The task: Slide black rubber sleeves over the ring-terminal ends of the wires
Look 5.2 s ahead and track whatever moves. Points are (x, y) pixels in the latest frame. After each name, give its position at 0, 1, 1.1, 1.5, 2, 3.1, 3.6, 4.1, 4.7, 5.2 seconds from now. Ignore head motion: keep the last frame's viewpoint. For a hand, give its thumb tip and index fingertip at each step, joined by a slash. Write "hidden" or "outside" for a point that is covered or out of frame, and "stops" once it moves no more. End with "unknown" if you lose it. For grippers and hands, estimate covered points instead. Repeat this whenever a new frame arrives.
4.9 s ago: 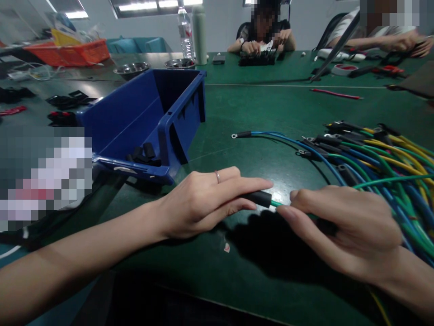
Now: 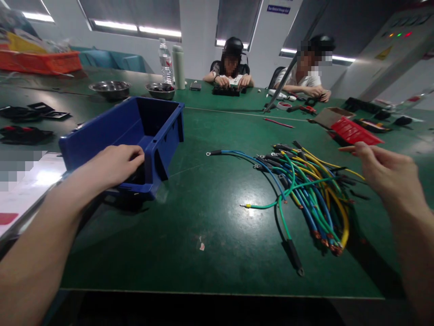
black rubber sleeve: hidden hidden (198, 196) (201, 195) (202, 204) (210, 217) (221, 200) (225, 200) (224, 202) (229, 200)
green-yellow wire with ring terminal: hidden (274, 224) (266, 223) (274, 235) (270, 232) (270, 235) (272, 224) (276, 224) (274, 224) (278, 221)
right hand: (355, 145)/(346, 150) (242, 171)/(243, 184) (240, 173)/(248, 196) (238, 198)/(257, 214) (243, 201)/(254, 216) (238, 217)/(241, 225) (230, 201)/(244, 213) (234, 199)/(241, 208) (237, 201)/(240, 208) (232, 204)/(241, 195)

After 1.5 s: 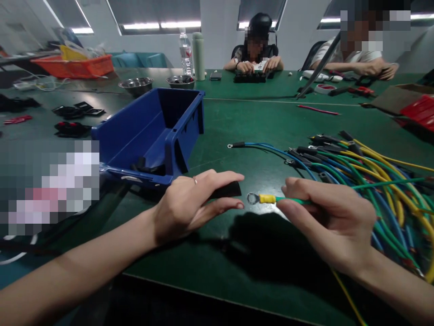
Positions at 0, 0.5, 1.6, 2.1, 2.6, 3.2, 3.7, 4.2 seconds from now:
black rubber sleeve: (225, 190) (226, 200) (234, 217) (249, 198) (253, 198) (253, 200) (260, 199) (273, 201)
green-yellow wire with ring terminal: (329, 254) (325, 250) (324, 253) (327, 238) (333, 239) (331, 238) (339, 235) (349, 240)
left hand: (241, 207)/(239, 178) (247, 213)/(243, 187) (251, 226)/(254, 201) (241, 211)/(236, 195) (224, 198)/(224, 214) (228, 201)/(225, 215) (232, 199)/(231, 211) (166, 169)/(172, 157)
right hand: (272, 198)/(298, 220) (279, 201)/(296, 223) (273, 222)/(276, 232) (260, 200)/(278, 215) (266, 198)/(274, 210) (271, 201)/(273, 210) (264, 204)/(276, 193) (267, 202)/(281, 198)

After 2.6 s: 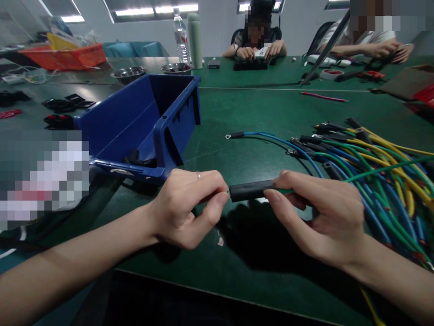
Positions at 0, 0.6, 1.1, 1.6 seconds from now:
black rubber sleeve: (252, 190) (251, 193) (259, 192) (274, 193)
green-yellow wire with ring terminal: (342, 235) (340, 235) (351, 232) (363, 237)
left hand: (219, 191)/(220, 207) (223, 194)/(220, 209) (227, 192)/(226, 204) (152, 159)/(161, 148)
right hand: (266, 191)/(275, 203) (271, 193)/(273, 203) (263, 197)/(276, 185) (266, 195)/(283, 189)

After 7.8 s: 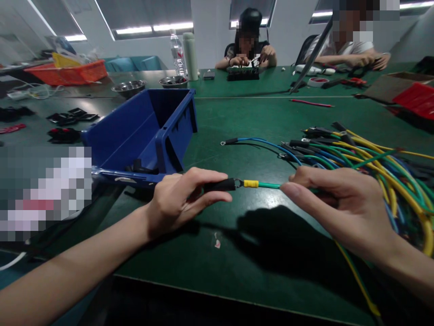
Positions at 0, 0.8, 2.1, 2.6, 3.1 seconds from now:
black rubber sleeve: (220, 186) (232, 206) (252, 200) (250, 190) (249, 179)
green-yellow wire with ring terminal: (332, 231) (331, 240) (332, 228) (324, 216) (315, 213)
left hand: (232, 197)/(222, 178) (239, 219)/(240, 200) (228, 203)/(230, 196) (223, 192)/(227, 190) (220, 186)/(221, 187)
right hand: (278, 185)/(303, 212) (263, 203)/(293, 227) (267, 197)/(287, 216) (254, 202)/(254, 170) (234, 190)/(232, 173)

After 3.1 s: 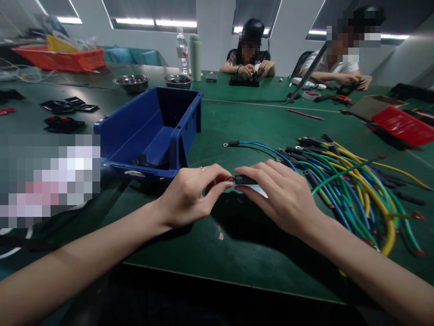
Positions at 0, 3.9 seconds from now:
black rubber sleeve: (247, 180) (356, 278)
left hand: (228, 184)/(229, 184) (166, 146)/(166, 148)
right hand: (241, 188)/(239, 173) (326, 153)/(319, 154)

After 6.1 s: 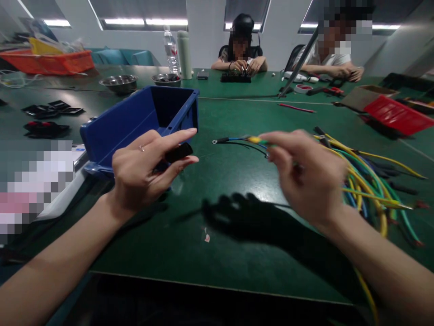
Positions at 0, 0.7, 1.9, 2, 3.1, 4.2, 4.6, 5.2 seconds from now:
black rubber sleeve: (179, 152) (210, 185) (204, 181) (205, 181) (214, 166) (212, 159) (213, 159) (241, 123)
green-yellow wire with ring terminal: (325, 172) (292, 187) (284, 188) (284, 188) (262, 162) (265, 160) (262, 160) (277, 133)
left hand: (193, 161)/(198, 133) (219, 191)/(221, 178) (216, 186)/(217, 172) (217, 188)/(220, 174) (210, 165)/(198, 185) (205, 160)/(195, 178) (206, 161)/(199, 179) (228, 121)/(232, 139)
right hand: (270, 158)/(260, 145) (248, 165)/(245, 162) (245, 176)/(245, 174) (243, 178)/(242, 174) (246, 178)/(245, 172) unknown

